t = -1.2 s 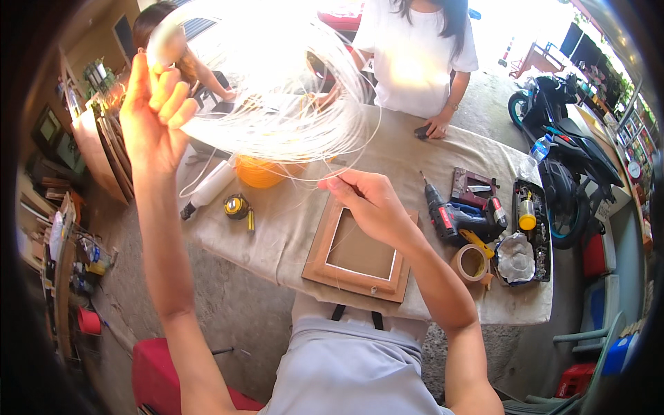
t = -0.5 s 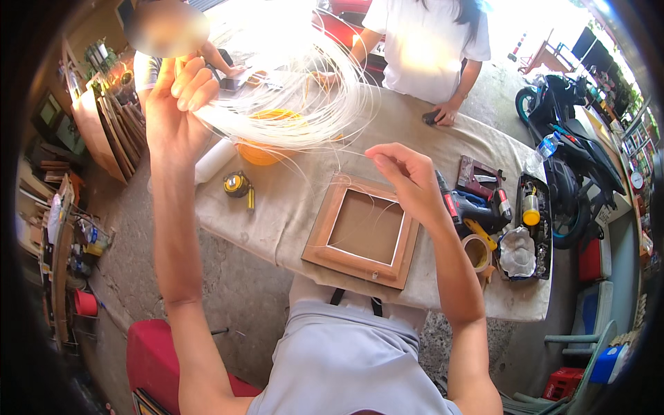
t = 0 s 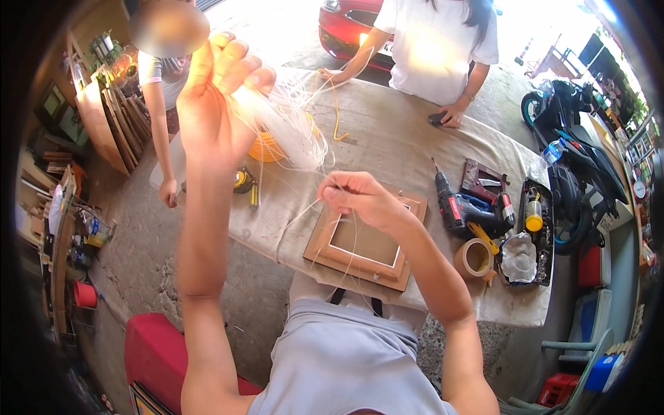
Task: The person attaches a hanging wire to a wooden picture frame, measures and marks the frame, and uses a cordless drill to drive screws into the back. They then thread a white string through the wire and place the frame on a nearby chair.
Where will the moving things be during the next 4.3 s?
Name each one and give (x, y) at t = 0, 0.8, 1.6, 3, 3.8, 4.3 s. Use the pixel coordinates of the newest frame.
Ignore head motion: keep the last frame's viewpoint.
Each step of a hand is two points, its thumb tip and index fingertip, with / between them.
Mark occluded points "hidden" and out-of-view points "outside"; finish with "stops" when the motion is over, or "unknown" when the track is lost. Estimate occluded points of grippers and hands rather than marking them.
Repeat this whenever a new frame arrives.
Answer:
coil of white nylon string: (282, 122) (198, 104) (232, 126) (183, 171) (216, 162) (253, 141)
left hand: (197, 43)/(215, 41) (205, 73)/(235, 84) (334, 151)/(324, 128) (179, 87)/(213, 94) (246, 79)/(294, 121) (295, 72)/(331, 116)
right hand: (324, 192)/(321, 203) (355, 185)/(345, 200) (342, 180)/(361, 197) (504, 258)/(490, 261) (322, 182)/(293, 181) (338, 204)/(321, 202)

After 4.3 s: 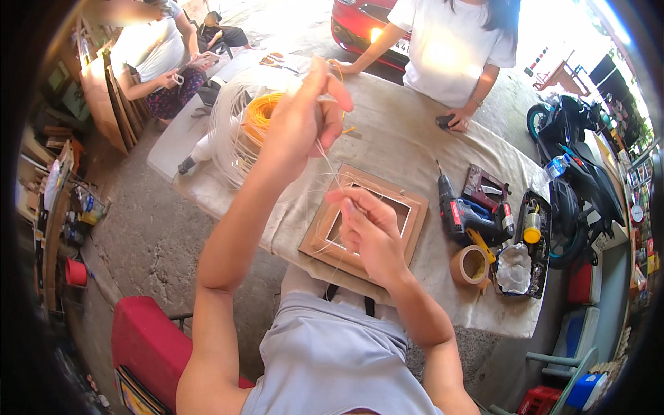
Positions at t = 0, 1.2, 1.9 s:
coil of white nylon string: (259, 127) (286, 120) (369, 208)
left hand: (312, 57)/(344, 108) (398, 148)/(361, 157) (370, 215)/(363, 199)
right hand: (343, 201)/(325, 196) (387, 185)/(387, 161) (403, 172)/(396, 180)

